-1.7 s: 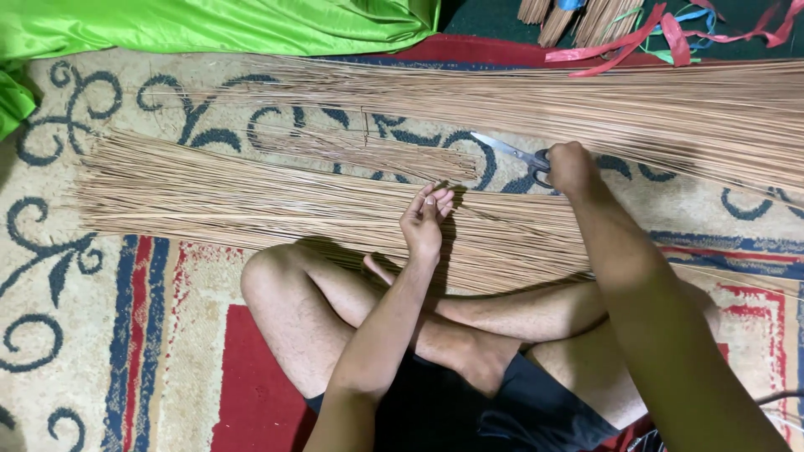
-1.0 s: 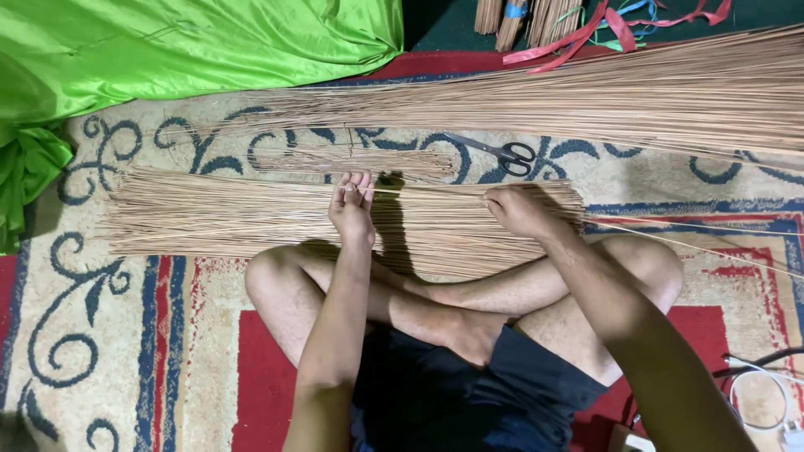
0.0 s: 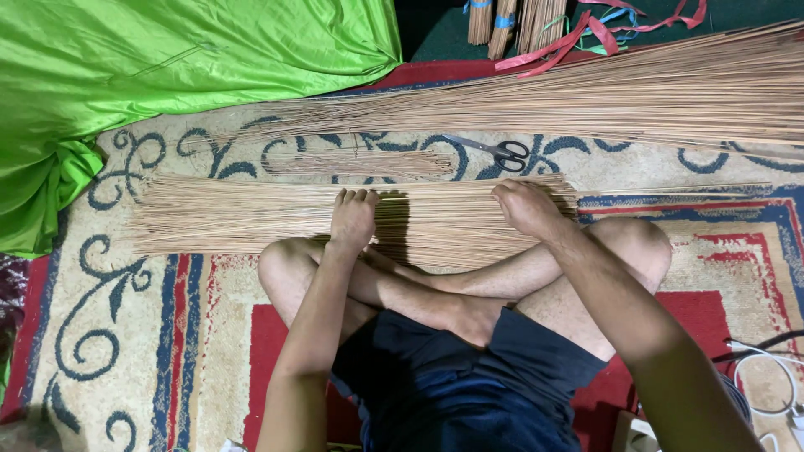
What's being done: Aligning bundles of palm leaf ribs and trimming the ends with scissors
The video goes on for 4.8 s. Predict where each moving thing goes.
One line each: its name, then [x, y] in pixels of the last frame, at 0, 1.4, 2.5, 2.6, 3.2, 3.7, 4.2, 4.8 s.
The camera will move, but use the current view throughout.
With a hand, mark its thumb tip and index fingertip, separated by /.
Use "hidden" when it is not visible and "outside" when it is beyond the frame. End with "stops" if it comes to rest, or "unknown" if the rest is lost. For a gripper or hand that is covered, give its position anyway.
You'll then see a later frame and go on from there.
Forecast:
few long thin palm leaf ribs: [484, 190] [380, 197] hidden hidden hidden hidden hidden hidden
left hand: [377, 205]/[373, 199] [386, 212]/[397, 203] [388, 206]/[393, 201] [391, 205]/[393, 201] [428, 210]/[419, 189] [432, 214]/[418, 189] [406, 181]/[391, 163] [368, 149]/[360, 149]
right hand: [496, 201]/[496, 199] [498, 205]/[491, 194] [502, 201]/[503, 194] [504, 201]/[504, 196] [585, 142]/[584, 171] [572, 152]/[573, 176] [529, 164]/[554, 148] [435, 160]/[445, 140]

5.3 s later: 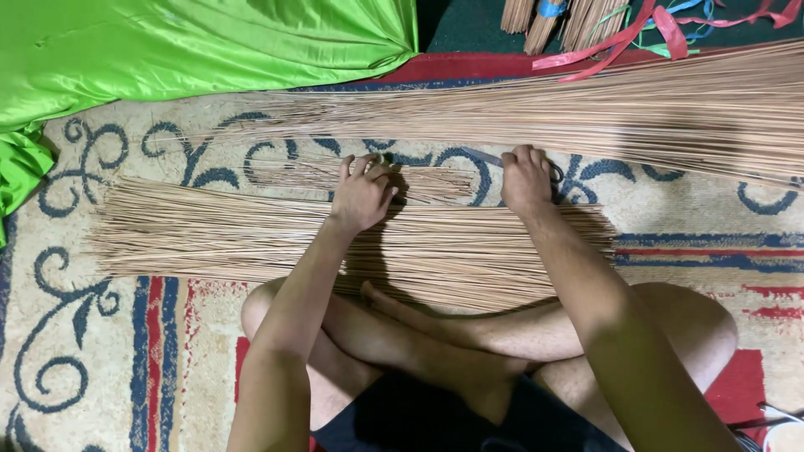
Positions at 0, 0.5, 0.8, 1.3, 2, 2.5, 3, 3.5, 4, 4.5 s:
few long thin palm leaf ribs: hidden hidden hidden hidden [555, 228] [488, 239] [452, 236] [387, 235] [367, 240] [381, 219]
left hand: [396, 192]/[387, 184] [411, 144]/[415, 124] [415, 124]/[417, 116] [414, 118]/[419, 110] [434, 241]/[444, 236] [433, 257]/[434, 255] [395, 247]/[394, 243] [437, 255]/[435, 253] [458, 261]/[457, 259] [487, 227]/[485, 226]
right hand: [504, 178]/[505, 159] [496, 174]/[501, 156] [484, 183]/[486, 164] [491, 184]/[491, 165] [483, 236]/[485, 229] [508, 245]/[510, 241] [548, 250]/[551, 242] [514, 251]/[516, 245] [500, 258]/[502, 253] [617, 236]/[605, 227]

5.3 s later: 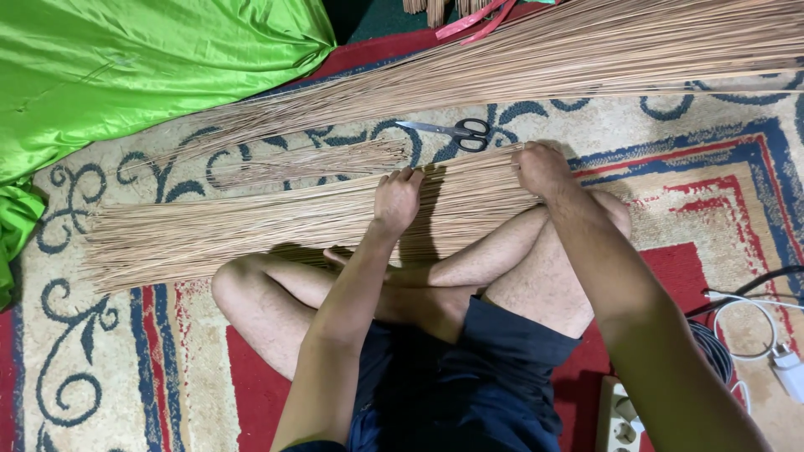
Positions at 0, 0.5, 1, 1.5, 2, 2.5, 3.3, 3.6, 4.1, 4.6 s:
few long thin palm leaf ribs: [320, 190] [308, 200] [274, 207] [284, 247] [285, 246] [288, 246] [275, 249] [272, 244] [310, 226] [355, 214]
left hand: [418, 184]/[421, 182] [404, 185]/[405, 184] [379, 185]/[382, 185] [379, 209]/[385, 208] [385, 210]/[389, 210] [387, 211]/[391, 212] [379, 211]/[384, 211] [398, 217]/[408, 213] [367, 217]/[373, 216] [388, 220]/[393, 219]
right hand: [517, 171]/[517, 171] [521, 165]/[514, 155] [504, 159]/[511, 145] [497, 171]/[511, 150] [495, 169]/[513, 146] [499, 169]/[514, 149] [502, 175]/[533, 149] [436, 208]/[432, 194] [480, 199]/[478, 196] [448, 208]/[445, 204]

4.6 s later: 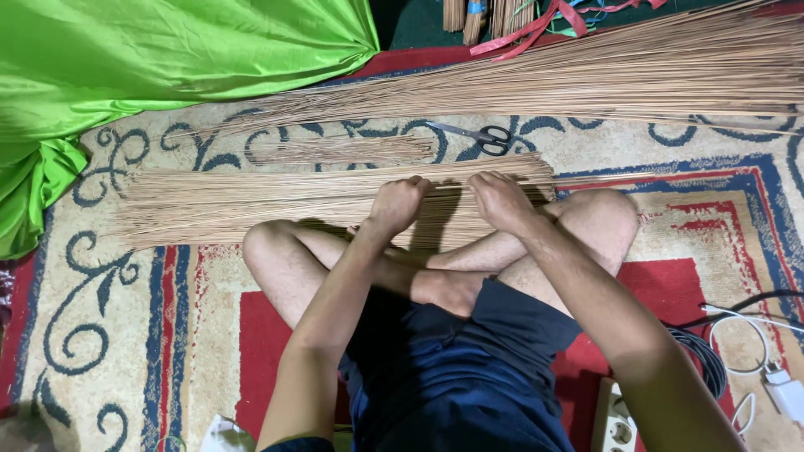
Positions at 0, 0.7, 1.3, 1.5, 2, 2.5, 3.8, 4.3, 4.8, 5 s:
black-handled scissors: [474, 134] [474, 134] [474, 134] [474, 134] [474, 134] [474, 134] [474, 134] [472, 132] [445, 132] [418, 124]
few long thin palm leaf ribs: [389, 188] [458, 184] [520, 187] [540, 179] [553, 188] [551, 192] [550, 179] [516, 181] [505, 179] [500, 173]
left hand: [419, 195]/[424, 196] [408, 196]/[409, 193] [429, 201]/[429, 197] [404, 199]/[405, 196] [429, 204]/[432, 200] [422, 208]/[427, 206] [396, 173]/[400, 160] [383, 170]/[389, 159] [386, 159]/[393, 147] [388, 160]/[395, 147]
right hand: [474, 192]/[471, 189] [484, 188]/[482, 185] [463, 194]/[460, 192] [505, 188]/[499, 186] [480, 198]/[475, 195] [448, 206]/[440, 204] [452, 172]/[450, 175] [485, 146]/[493, 135] [465, 148]/[473, 136] [435, 144]/[448, 129]

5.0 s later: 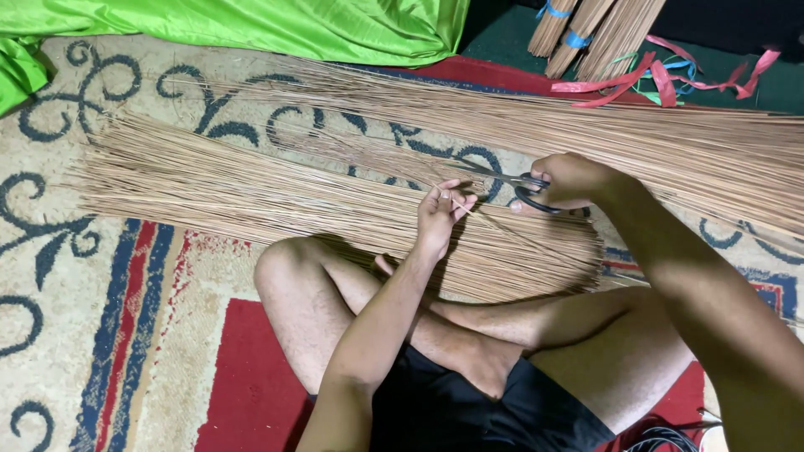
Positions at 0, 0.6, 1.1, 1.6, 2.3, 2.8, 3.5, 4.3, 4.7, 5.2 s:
black-handled scissors: [509, 180] [478, 172] [476, 173] [473, 172] [468, 175] [467, 176] [522, 162] [519, 177] stops
few long thin palm leaf ribs: [572, 251] [557, 260] [554, 263] [554, 264] [550, 268] [552, 268] [591, 274] [621, 271] [602, 264] [585, 265]
left hand: [444, 194]/[456, 182] [452, 193]/[465, 180] [455, 193]/[466, 181] [455, 194]/[468, 180] [453, 195]/[466, 187] [451, 193]/[464, 184] [444, 195]/[455, 184] [410, 191]/[421, 183] [377, 187]/[347, 194] [470, 242]/[468, 231]
right hand: [523, 209]/[536, 192] [490, 195]/[514, 177] [482, 196]/[510, 173] [483, 191]/[510, 172] [477, 193]/[500, 166] [479, 190]/[491, 169] [541, 184]/[546, 171] [504, 239]/[494, 236] [512, 241]/[504, 235] [511, 256]/[501, 248]

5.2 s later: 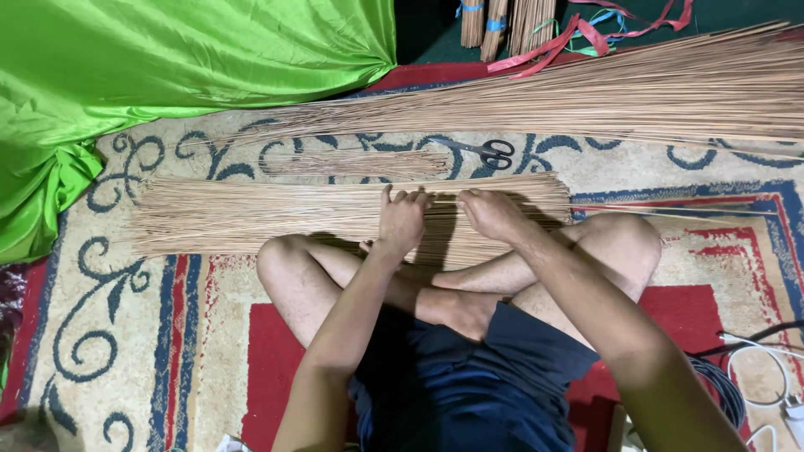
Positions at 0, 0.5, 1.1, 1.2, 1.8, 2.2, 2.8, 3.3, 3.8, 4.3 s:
few long thin palm leaf ribs: [534, 203] [472, 197] [434, 205] [427, 206] [379, 205] [373, 204] hidden hidden hidden hidden
left hand: [430, 208]/[428, 200] [433, 217]/[437, 206] [404, 213]/[399, 211] [414, 216]/[414, 212] [411, 212]/[416, 209] [410, 209]/[415, 206] [415, 210]/[413, 210] [422, 210]/[427, 197] [428, 214]/[432, 199] [430, 216]/[434, 196]
right hand: [466, 211]/[458, 206] [475, 212]/[473, 207] [495, 209]/[495, 208] [486, 211]/[486, 209] [498, 205]/[494, 199] [497, 204]/[498, 198] [495, 205]/[498, 201] [498, 202]/[508, 189] [524, 170]/[535, 170] [583, 139]/[574, 172]

